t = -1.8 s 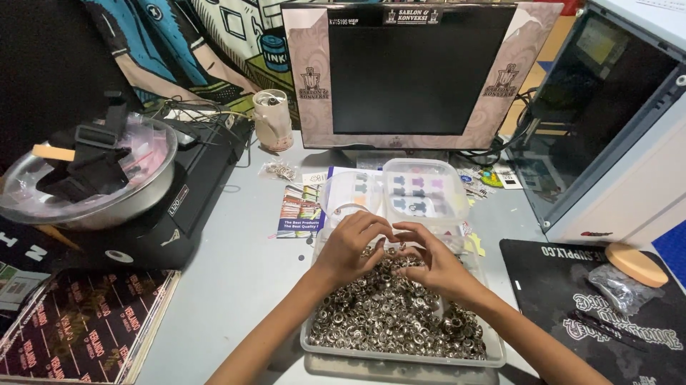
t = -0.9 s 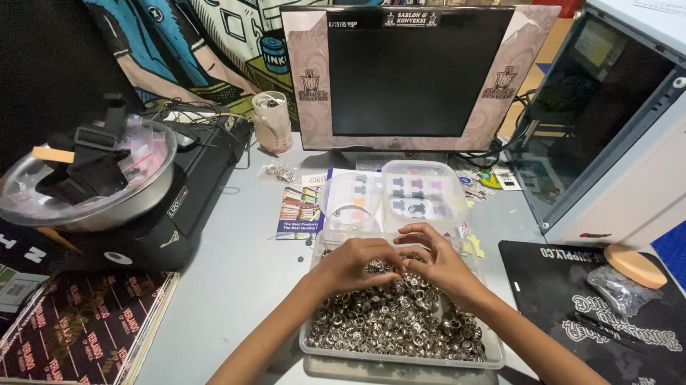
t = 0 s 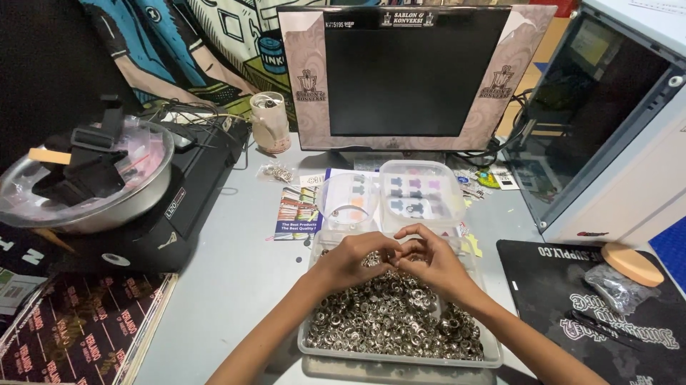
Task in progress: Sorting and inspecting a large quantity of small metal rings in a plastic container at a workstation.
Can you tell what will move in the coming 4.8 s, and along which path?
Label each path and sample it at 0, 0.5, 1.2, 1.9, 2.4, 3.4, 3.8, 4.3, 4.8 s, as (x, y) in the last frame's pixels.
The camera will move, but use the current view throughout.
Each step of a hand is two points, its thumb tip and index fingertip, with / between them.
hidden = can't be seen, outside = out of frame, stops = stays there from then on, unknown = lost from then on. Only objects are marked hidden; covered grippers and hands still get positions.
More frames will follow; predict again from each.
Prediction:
small metal ring: (397, 255) (417, 226) hidden hidden hidden hidden hidden hidden hidden
small metal ring: hidden hidden hidden hidden hidden (403, 240) (429, 207) hidden hidden
left hand: (391, 269)/(403, 252) (382, 283)/(386, 265) (377, 281)/(379, 281) (371, 281)/(380, 274) (375, 279)/(382, 270) (384, 267)/(390, 251) (379, 282)/(388, 265) (383, 299)/(377, 256) (384, 325)/(346, 271)
right hand: (397, 267)/(396, 236) (430, 230)/(416, 227) (371, 339)/(343, 327) (435, 283)/(422, 283) (412, 281)/(401, 268) (407, 246)/(399, 239) (430, 214)/(427, 206) (397, 293)/(382, 270) (422, 296)/(423, 289)

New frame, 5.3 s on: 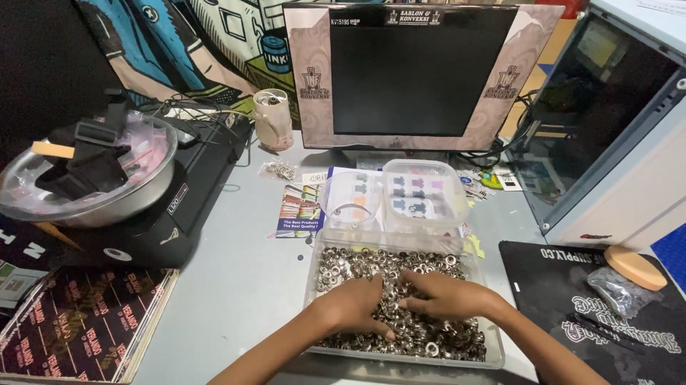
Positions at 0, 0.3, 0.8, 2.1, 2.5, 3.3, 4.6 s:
small metal ring: hidden hidden (400, 249) (409, 234) (416, 213) hidden hidden
left hand: (390, 339)/(382, 280) (388, 308)/(386, 262) (381, 265)/(384, 249) (389, 266)/(392, 254) (378, 283)/(385, 274) (376, 262)/(383, 255) (378, 263)/(384, 252)
right hand: (399, 305)/(398, 292) (393, 281)/(383, 267) (409, 254)/(393, 249) (412, 239)/(406, 232) (421, 223)/(416, 214) (417, 267)/(404, 251) (400, 260)/(387, 249)

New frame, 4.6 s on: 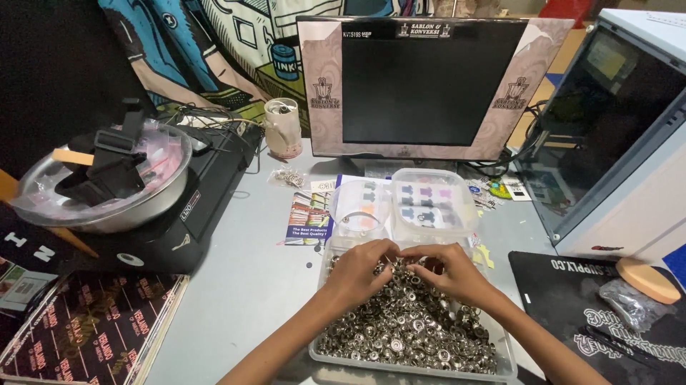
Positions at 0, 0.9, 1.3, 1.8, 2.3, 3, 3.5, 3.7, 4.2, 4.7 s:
small metal ring: (400, 260) (425, 237) (441, 224) hidden hidden hidden hidden hidden hidden hidden
small metal ring: hidden hidden hidden hidden hidden (401, 263) (402, 264) (401, 264) (413, 258) (422, 233)
left hand: (388, 270)/(394, 260) (393, 295)/(394, 280) (390, 294)/(395, 291) (384, 280)/(394, 278) (378, 279)/(386, 274) (395, 274)/(396, 263) (396, 267)/(397, 262) (397, 268)/(396, 263) (393, 269)/(392, 260) (405, 336)/(412, 295)
right hand: (410, 268)/(397, 256) (428, 242)/(424, 236) (443, 226)/(441, 223) (417, 259)/(408, 251) (423, 266)/(425, 265) (410, 259)/(402, 259) (409, 268)/(403, 262) (407, 267)/(404, 259) (418, 261)/(410, 257) (423, 246)/(421, 234)

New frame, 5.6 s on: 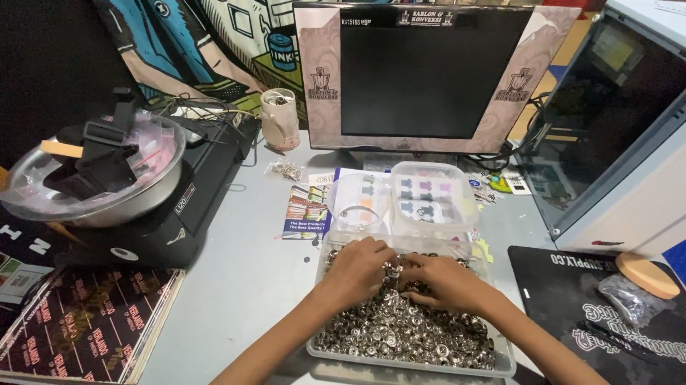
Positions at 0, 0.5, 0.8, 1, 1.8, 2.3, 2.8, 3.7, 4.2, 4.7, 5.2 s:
small metal ring: hidden hidden (401, 261) (401, 260) (401, 258) (399, 258) (381, 239) hidden hidden hidden hidden
small metal ring: hidden hidden hidden hidden hidden hidden hidden hidden (400, 260) (395, 247) (372, 216)
left hand: (379, 271)/(391, 265) (382, 275)/(387, 269) (393, 272)/(392, 265) (397, 267)/(395, 261) (394, 262)/(394, 258) (396, 261)/(393, 259) (380, 242)/(379, 245) (386, 242)/(394, 235) (400, 264)/(398, 257) (393, 251)/(395, 244) (371, 222)/(369, 213)
right hand: (409, 297)/(396, 284) (408, 285)/(399, 276) (408, 262)/(404, 259) (406, 258)/(401, 256) (407, 259)/(401, 255) (405, 258)/(400, 253) (404, 268)/(398, 262) (404, 287)/(394, 282) (407, 262)/(404, 261) (405, 261)/(396, 248) (395, 287)/(388, 275)

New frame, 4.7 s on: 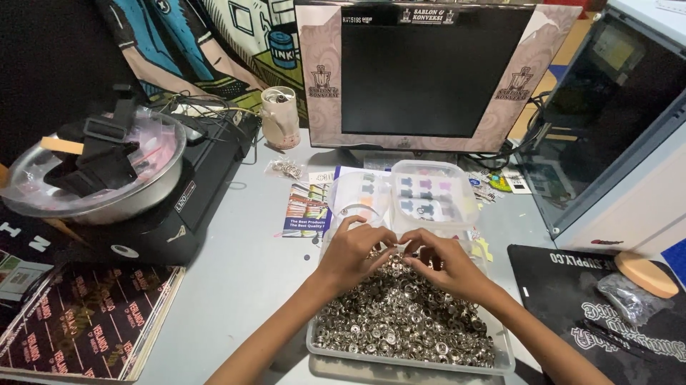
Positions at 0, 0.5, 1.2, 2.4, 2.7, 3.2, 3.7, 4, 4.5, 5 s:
small metal ring: (396, 246) (373, 215) hidden hidden hidden hidden hidden hidden hidden hidden
small metal ring: hidden hidden hidden (399, 269) (399, 265) (386, 236) (357, 209) hidden hidden hidden
left hand: (394, 250)/(396, 243) (372, 221)/(370, 212) (386, 237)/(385, 232) (390, 275)/(395, 266) (394, 273)/(394, 264) (389, 239)/(388, 236) (356, 212)/(355, 207) (362, 216)/(361, 207) (381, 240)/(388, 235) (388, 269)/(394, 265)
right hand: (405, 260)/(397, 247) (396, 286)/(389, 274) (406, 340)/(404, 334) (404, 271)/(398, 262) (405, 271)/(401, 257) (413, 275)/(402, 267) (412, 301)/(425, 292) (409, 305)/(416, 298) (408, 294)/(405, 287) (405, 306)/(407, 301)

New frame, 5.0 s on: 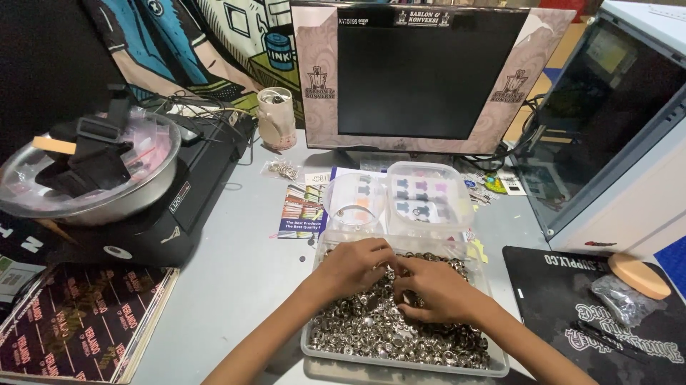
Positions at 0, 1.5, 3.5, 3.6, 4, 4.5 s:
left hand: (385, 269)/(390, 265) (347, 209)/(344, 200) unknown
right hand: (401, 307)/(404, 301) (420, 272)/(408, 269) (389, 346)/(366, 335) (396, 331)/(374, 323) (421, 284)/(400, 270) (425, 358)/(397, 320)

